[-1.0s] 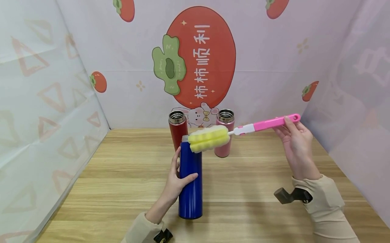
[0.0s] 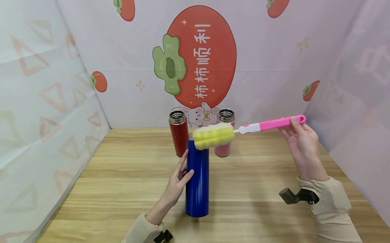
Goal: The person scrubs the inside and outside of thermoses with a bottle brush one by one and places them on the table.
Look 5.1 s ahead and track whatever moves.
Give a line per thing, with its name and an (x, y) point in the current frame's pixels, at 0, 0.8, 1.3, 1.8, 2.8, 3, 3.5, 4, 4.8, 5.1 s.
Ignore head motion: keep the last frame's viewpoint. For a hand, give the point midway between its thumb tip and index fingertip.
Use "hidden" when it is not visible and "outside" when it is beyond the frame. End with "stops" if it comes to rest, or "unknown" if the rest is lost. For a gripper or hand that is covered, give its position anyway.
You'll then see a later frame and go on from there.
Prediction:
blue thermos: (197, 176) (195, 171) (193, 168) (192, 168) (191, 175) (191, 175) (190, 174) (192, 173) (189, 169) (188, 168)
pink-handled sponge bottle brush: (249, 128) (244, 148) (239, 165) (238, 172) (245, 132) (246, 128) (250, 125) (247, 131) (238, 161) (237, 172)
left hand: (190, 161) (185, 157) (183, 154) (183, 155) (186, 160) (187, 161) (185, 161) (184, 160) (180, 157) (179, 157)
right hand: (293, 118) (283, 129) (274, 137) (270, 139) (288, 118) (289, 117) (294, 116) (289, 119) (273, 134) (269, 138)

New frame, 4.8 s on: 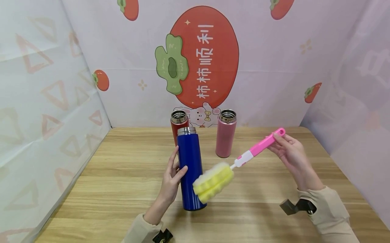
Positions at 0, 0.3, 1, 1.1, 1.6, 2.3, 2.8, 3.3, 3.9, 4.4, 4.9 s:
blue thermos: (191, 169) (190, 168) (191, 173) (191, 173) (189, 172) (175, 157) (167, 151) (166, 152) (166, 150) (165, 150) (166, 154)
pink-handled sponge bottle brush: (239, 162) (238, 173) (242, 145) (244, 139) (252, 132) (251, 153) (247, 164) (243, 164) (229, 171) (234, 171) (241, 170)
left hand: (182, 157) (180, 157) (183, 161) (183, 161) (181, 160) (163, 149) (153, 145) (151, 145) (151, 145) (150, 146) (151, 149)
right hand: (275, 135) (271, 140) (283, 124) (285, 122) (296, 121) (294, 136) (287, 142) (281, 145) (265, 152) (273, 153) (279, 152)

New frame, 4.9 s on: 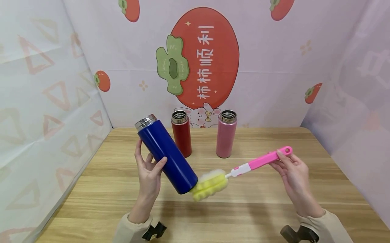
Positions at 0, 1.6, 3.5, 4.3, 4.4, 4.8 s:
blue thermos: (166, 155) (144, 150) (134, 153) stops
pink-handled sponge bottle brush: (241, 170) (270, 166) (269, 166) (268, 161) (268, 160) (265, 159)
left hand: (151, 149) (137, 146) (126, 152) (134, 162) (138, 162) (157, 152)
right hand: (279, 152) (312, 155) (309, 155) (307, 149) (307, 148) (304, 145)

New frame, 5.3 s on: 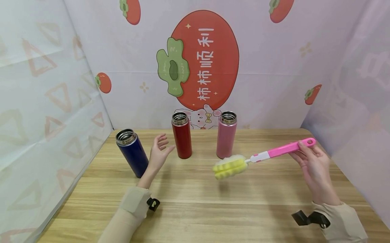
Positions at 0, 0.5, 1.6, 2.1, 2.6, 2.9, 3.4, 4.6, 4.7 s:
red thermos: (182, 136) (182, 136) (187, 142) (193, 152) (200, 166) (203, 171) (205, 177) hidden hidden
pink-handled sponge bottle brush: (264, 155) (263, 156) (267, 153) (276, 146) (281, 134) (282, 125) (271, 121) (216, 117) hidden
left hand: (170, 140) (177, 133) (185, 137) (192, 149) (200, 163) (202, 169) (204, 174) unknown
right hand: (302, 143) (301, 144) (308, 143) (320, 137) (330, 121) (333, 111) (324, 98) (225, 64) unknown

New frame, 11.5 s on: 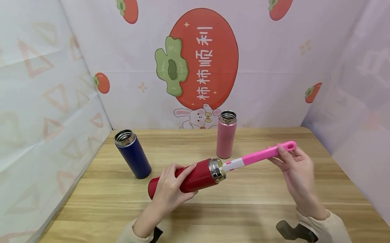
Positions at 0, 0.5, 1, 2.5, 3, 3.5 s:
pink-handled sponge bottle brush: (238, 163) (250, 159) (250, 159) (226, 169) (239, 163) (246, 160)
right hand: (280, 147) (295, 143) (294, 143) (266, 157) (283, 149) (289, 145)

